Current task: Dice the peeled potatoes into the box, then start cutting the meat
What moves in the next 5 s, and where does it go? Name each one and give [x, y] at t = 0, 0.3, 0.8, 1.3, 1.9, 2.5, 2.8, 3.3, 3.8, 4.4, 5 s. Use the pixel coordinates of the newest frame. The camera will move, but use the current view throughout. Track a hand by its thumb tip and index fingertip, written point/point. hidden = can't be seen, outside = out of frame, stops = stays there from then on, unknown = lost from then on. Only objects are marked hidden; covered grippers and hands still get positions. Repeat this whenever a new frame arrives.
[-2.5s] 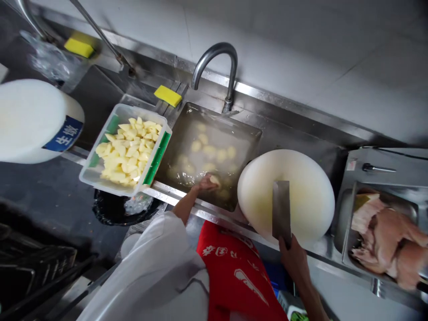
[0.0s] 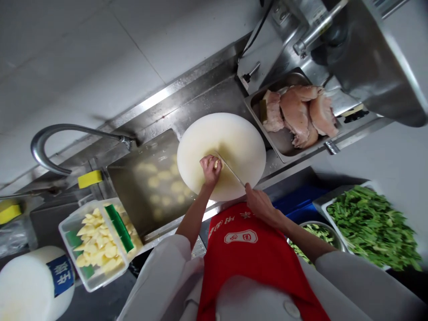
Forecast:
steel cleaver: [233, 173] [230, 160] [228, 169] [226, 163] [226, 163] [226, 178] [222, 170] [228, 168] [230, 170] [231, 169] [246, 167]
left hand: [219, 162]/[219, 161] [218, 164]/[218, 162] [218, 164]/[218, 164] [216, 164]/[217, 163] [213, 164]/[215, 163] [214, 165]/[212, 166] [215, 165]/[214, 164] [217, 167]/[216, 165] [217, 167]/[216, 166] [217, 168]/[216, 166] [248, 183]/[253, 166]
right hand: [250, 195]/[245, 189] [251, 184]/[246, 180] [252, 190]/[247, 186] [253, 185]/[247, 180] [252, 182]/[246, 177] [251, 203]/[245, 197] [244, 193]/[240, 189] [252, 191]/[248, 187] [249, 191]/[247, 189] [251, 189]/[248, 188] [263, 188]/[262, 176]

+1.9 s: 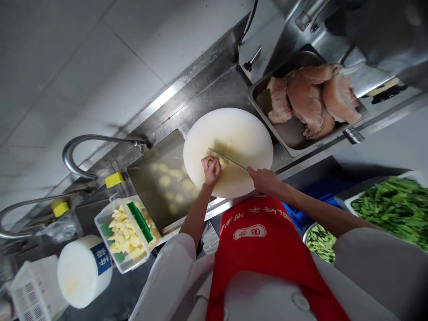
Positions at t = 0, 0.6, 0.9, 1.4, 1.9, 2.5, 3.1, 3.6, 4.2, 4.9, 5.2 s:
steel cleaver: [230, 160] [231, 176] [227, 168] [233, 165] [235, 167] [236, 166] [251, 164] [272, 175] [238, 173] [232, 183] [206, 174]
peeled potato: [220, 162] [218, 163] [218, 160] [219, 162] [219, 159] [219, 161] [217, 169] [216, 166] [208, 174] [214, 179] [214, 179]
left hand: [217, 163]/[219, 161] [219, 163]/[217, 164] [219, 163]/[218, 162] [222, 165]/[220, 163] [222, 165]/[221, 164] [222, 166]/[220, 164] [253, 181]/[257, 163] [221, 170]/[217, 160] [215, 176]/[208, 168] [219, 181]/[220, 180] [220, 181]/[221, 180]
right hand: [258, 180]/[251, 174] [257, 201]/[252, 195] [250, 190]/[245, 187] [258, 189]/[254, 184] [255, 189]/[253, 186] [257, 186]/[254, 185] [270, 186]/[268, 173] [296, 203]/[293, 195] [256, 189]/[259, 190] [264, 199]/[262, 195] [236, 188]/[234, 185]

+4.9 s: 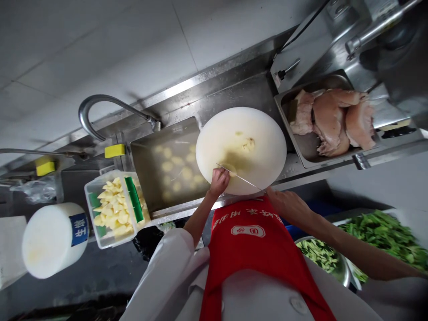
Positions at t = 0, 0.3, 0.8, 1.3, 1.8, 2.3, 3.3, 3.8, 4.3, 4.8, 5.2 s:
steel cleaver: [242, 179] [218, 164] [216, 162] [232, 162] [222, 158] [224, 153] [227, 158] [216, 170] [208, 169] [258, 171] [246, 169]
peeled potato: [227, 170] [226, 171] [227, 171] [228, 168] [225, 170] [237, 169] [228, 170] [221, 176] [219, 176] [225, 173] [234, 169]
left hand: [229, 174]/[229, 174] [229, 175]/[230, 175] [228, 174]/[229, 172] [231, 168]/[233, 167] [229, 168]/[232, 165] [245, 172]/[241, 172] [231, 179]/[228, 174] [220, 180]/[223, 177] [218, 181]/[222, 178] [226, 183]/[234, 167] [237, 172]/[225, 157]
right hand: [272, 200]/[270, 196] [247, 184]/[244, 182] [235, 175]/[234, 175] [251, 180]/[252, 179] [241, 173]/[239, 172] [248, 181]/[250, 178] [245, 176]/[246, 174] [237, 186]/[240, 185] [228, 179]/[230, 180] [274, 195]/[278, 197] [261, 192]/[262, 194]

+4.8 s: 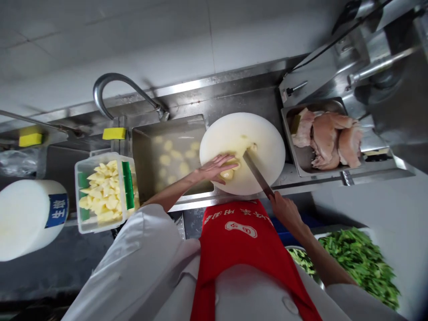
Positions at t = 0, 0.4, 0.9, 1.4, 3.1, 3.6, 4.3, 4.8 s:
steel cleaver: [257, 174] [246, 170] [229, 159] [226, 160] [205, 178] [142, 185] [272, 187] [230, 162]
peeled potato: [228, 169] [235, 167] [231, 169] [229, 169] [197, 163] [87, 197] hidden hidden
potato trimmings: [252, 148] [252, 148] [252, 148] [252, 148] [252, 148] [252, 148] [252, 146] [228, 147]
left hand: [226, 181]/[235, 166] [238, 172]/[229, 156] [233, 173]/[227, 161] [229, 174]/[224, 162] [205, 166]/[203, 159] [92, 188]/[88, 188] [255, 149]/[256, 146] [236, 146]/[234, 137]
right hand: [270, 197]/[273, 200] [258, 193]/[258, 195] [241, 181]/[243, 183] [236, 182]/[238, 184] [203, 192]/[207, 197] [155, 198]/[166, 201] [265, 202]/[266, 213] [232, 176]/[237, 184]

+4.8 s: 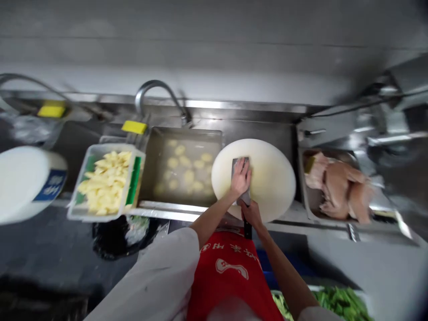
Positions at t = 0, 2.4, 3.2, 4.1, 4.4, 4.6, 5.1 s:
steel cleaver: [241, 185] [251, 181] [286, 202] [256, 205] [255, 199] [252, 204] [230, 182]
large peeled potato: hidden [202, 163] [236, 180] [240, 192] [237, 192] [236, 193] [232, 191]
small peeled potato: hidden [203, 172] [258, 172] stops
left hand: [250, 171]/[250, 161] [207, 169]/[205, 163] [246, 194]/[251, 179] [240, 196]/[240, 194] stops
right hand: [240, 200]/[242, 209] [253, 202]/[253, 206] [281, 231]/[277, 222] [271, 229]/[271, 229] [273, 229]/[273, 228] [274, 233]/[271, 230] [249, 205]/[246, 203]

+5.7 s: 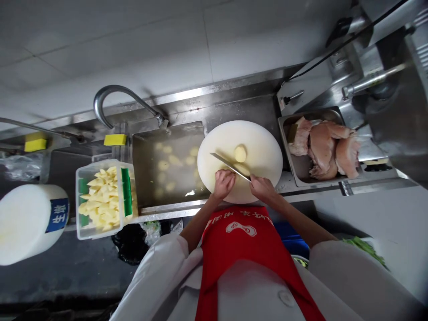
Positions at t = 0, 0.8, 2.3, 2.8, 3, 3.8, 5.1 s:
steel cleaver: [231, 167] [242, 174] [219, 161] [223, 168] [225, 169] [252, 192] [226, 172]
large peeled potato: [233, 171] [230, 175] [230, 175] [230, 175] [230, 175] [230, 175] [222, 177]
left hand: [235, 176]/[237, 174] [248, 150]/[246, 152] [218, 181]/[220, 179] [232, 170]/[234, 171] [234, 172]/[234, 173] [222, 153]/[224, 155] [217, 184]/[216, 180]
right hand: [251, 182]/[252, 181] [255, 188]/[256, 192] [237, 178]/[240, 182] [238, 182]/[241, 184] [240, 184]/[242, 186] [281, 222]/[284, 226] [240, 192]/[244, 193]

